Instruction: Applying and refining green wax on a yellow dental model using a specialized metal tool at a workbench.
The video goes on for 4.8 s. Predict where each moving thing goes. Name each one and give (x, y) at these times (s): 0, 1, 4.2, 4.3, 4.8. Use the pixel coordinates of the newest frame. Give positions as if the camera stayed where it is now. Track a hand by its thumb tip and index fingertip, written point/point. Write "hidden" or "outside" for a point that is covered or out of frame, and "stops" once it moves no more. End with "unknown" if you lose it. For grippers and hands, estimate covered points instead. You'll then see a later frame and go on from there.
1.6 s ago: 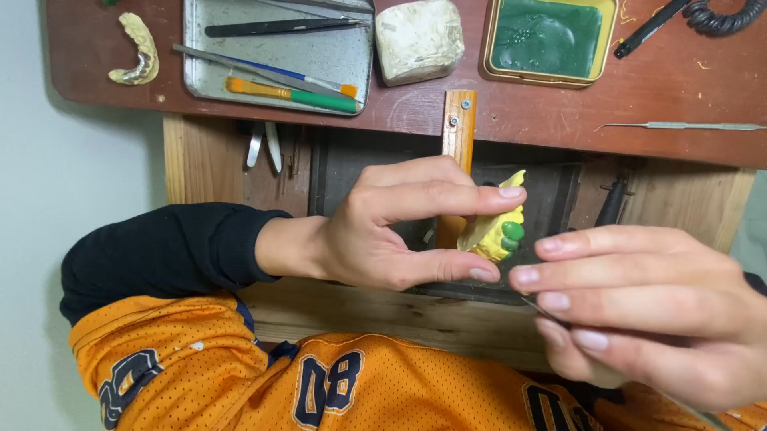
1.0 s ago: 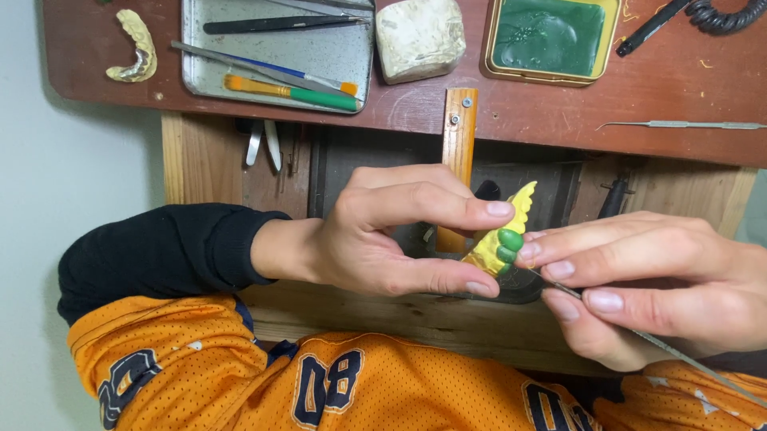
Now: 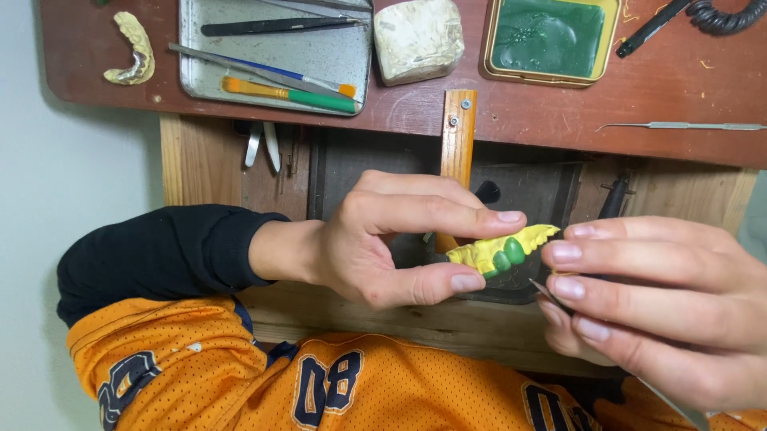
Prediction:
yellow dental model with green wax: (501, 251) (491, 254) (479, 187) (481, 188) (488, 196)
flat metal carving knife: (617, 357) (587, 346) outside stops
pointed wooden stick: hidden hidden (573, 172) (573, 172) (552, 199)
left hand: (477, 279)/(506, 223) (472, 275)/(503, 225) (469, 232)/(516, 128) (471, 234)/(518, 132) (471, 238)/(521, 145)
right hand: (545, 310)/(573, 324) (532, 318)/(554, 320) (621, 36)/(652, 5) (599, 169)/(640, 158) (544, 177)/(539, 163)

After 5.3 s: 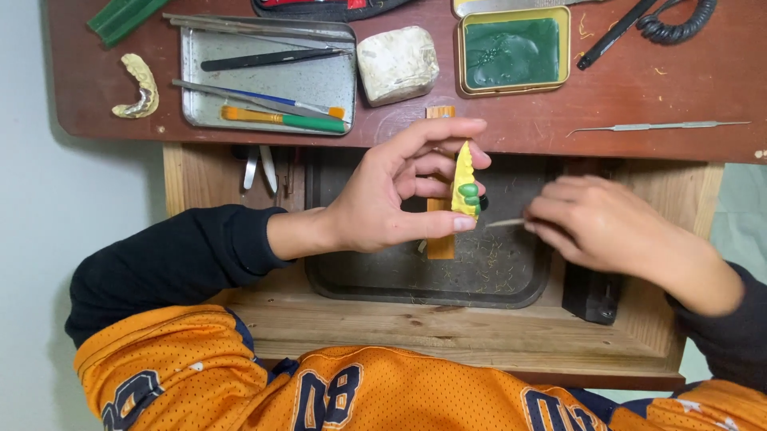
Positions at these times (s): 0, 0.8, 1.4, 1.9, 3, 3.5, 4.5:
pointed wooden stick: (525, 221) (546, 216) (540, 218) (539, 217) (533, 213) (547, 213) (536, 214)
left hand: (469, 228)/(481, 129) (465, 222)/(467, 164) stops
right hand: (530, 230)/(537, 222) (568, 218)/(568, 211) (561, 222)/(560, 215) (560, 220)/(558, 214) (550, 222)/(549, 211) (564, 213)/(567, 206) (554, 224)/(555, 212)

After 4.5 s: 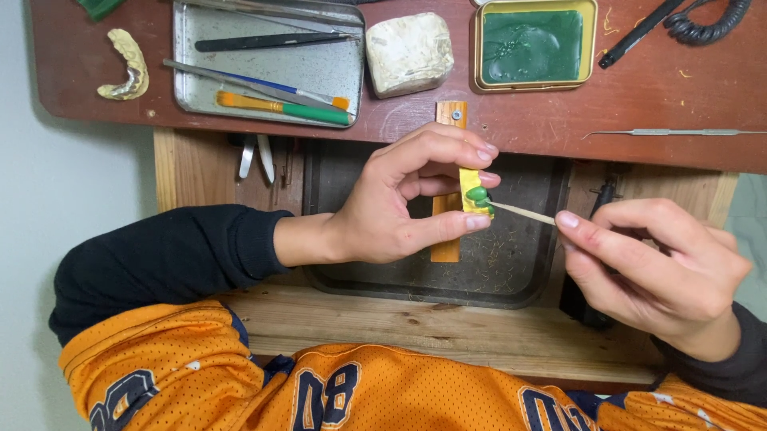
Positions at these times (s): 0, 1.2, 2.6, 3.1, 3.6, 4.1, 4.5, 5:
left hand: (483, 223)/(487, 168) (484, 221)/(488, 168) (470, 217)/(500, 140) (470, 215)/(498, 167) (470, 218)/(499, 171) (472, 220)/(501, 176) stops
right hand: (567, 230)/(570, 218) (560, 228)/(562, 216) (573, 211)/(561, 203) (580, 214)/(571, 198) (569, 222)/(558, 205) stops

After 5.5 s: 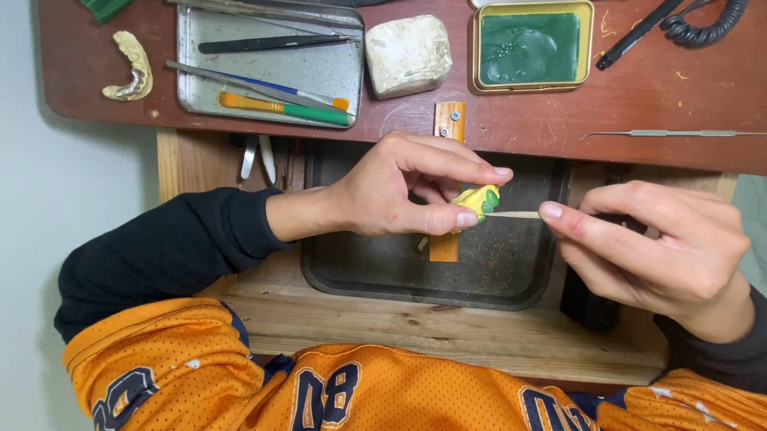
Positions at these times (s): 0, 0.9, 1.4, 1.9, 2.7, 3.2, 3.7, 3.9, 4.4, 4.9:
pointed wooden stick: (541, 214) (543, 214) (542, 215) (542, 212) (533, 213) (560, 211) (547, 214) (543, 216) stops
left hand: (472, 221)/(500, 179) (468, 219)/(500, 176) (467, 220)/(499, 179) (467, 218)/(499, 178) (467, 218)/(499, 178) (462, 217)/(499, 172) (469, 225)/(493, 156) (471, 228)/(484, 162) (471, 230)/(479, 165) (475, 229)/(477, 170)
right hand: (562, 223)/(553, 209) (564, 215)/(557, 209) (564, 218)/(554, 209) (565, 218)/(556, 207) (552, 222)/(544, 207) (572, 205)/(575, 201) (564, 217)/(560, 209) (561, 219)/(560, 212) stops

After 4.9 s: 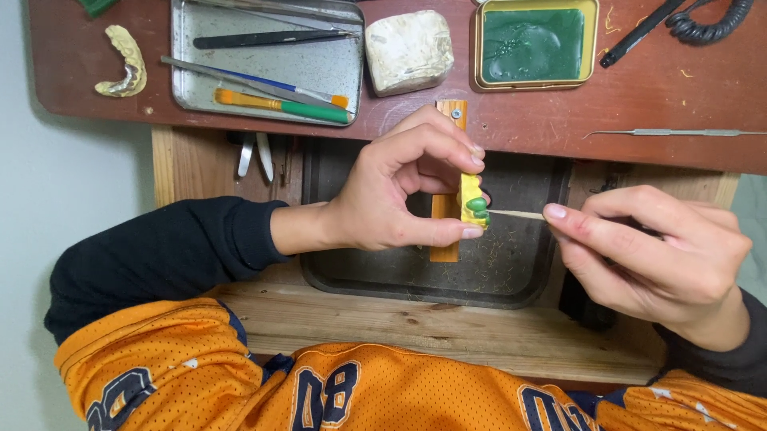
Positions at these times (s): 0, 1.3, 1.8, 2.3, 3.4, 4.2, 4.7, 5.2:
yellow dental model with green wax: (473, 202) (476, 211) (475, 181) (474, 172) (480, 189) (476, 191) (478, 200) (468, 219)
pointed wooden stick: (543, 215) (546, 226) (571, 211) (494, 190) hidden hidden hidden hidden
double-ended metal dental probe: (684, 133) (684, 133) (684, 133) (684, 133) (679, 139) (680, 254) (651, 251) (631, 286)
left hand: (477, 231)/(479, 171) (478, 235)/(500, 173) (471, 215)/(490, 140) (471, 208)/(493, 118) (471, 234)/(505, 137) (473, 229)/(490, 159) (477, 227)/(488, 179) (480, 255)/(466, 211)
right hand: (559, 220)/(558, 211) (565, 229)/(559, 221) (584, 205)/(580, 194) (524, 195)/(510, 189) (696, 136)/(704, 131) (610, 254)/(632, 213) (548, 230)/(577, 232) (557, 262)/(586, 244)

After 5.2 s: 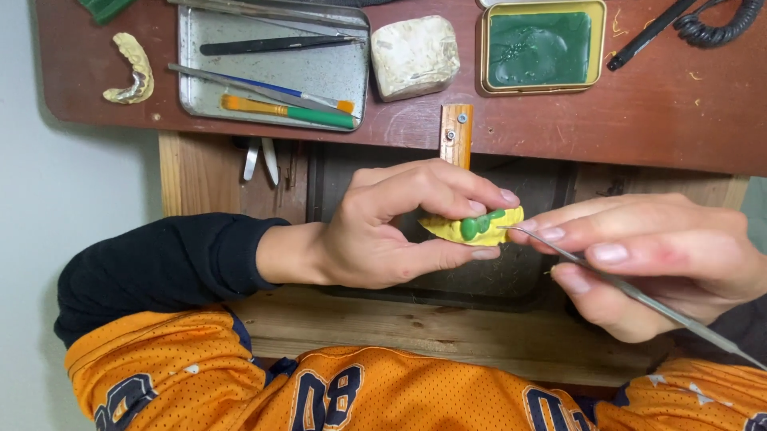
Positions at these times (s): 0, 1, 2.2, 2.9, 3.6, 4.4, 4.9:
yellow dental model with green wax: (475, 226) (474, 253) (485, 280) (484, 276) (480, 274) (480, 277) (482, 282)
double-ended metal dental probe: (641, 297) (627, 342) (629, 358) (638, 349) (637, 343) (639, 347) (638, 352)
left hand: (486, 261)/(473, 219) (485, 290)/(475, 242) (486, 310)/(502, 259) (476, 300)/(488, 264) (477, 302)/(487, 258) (471, 305)/(486, 263) (471, 306)/(488, 268)
right hand: (564, 268)/(594, 252) (559, 304)/(580, 309) (544, 334)/(567, 348) (544, 327)/(553, 329) (537, 321)/(553, 324) (543, 326)/(553, 322) (546, 329)/(555, 334)

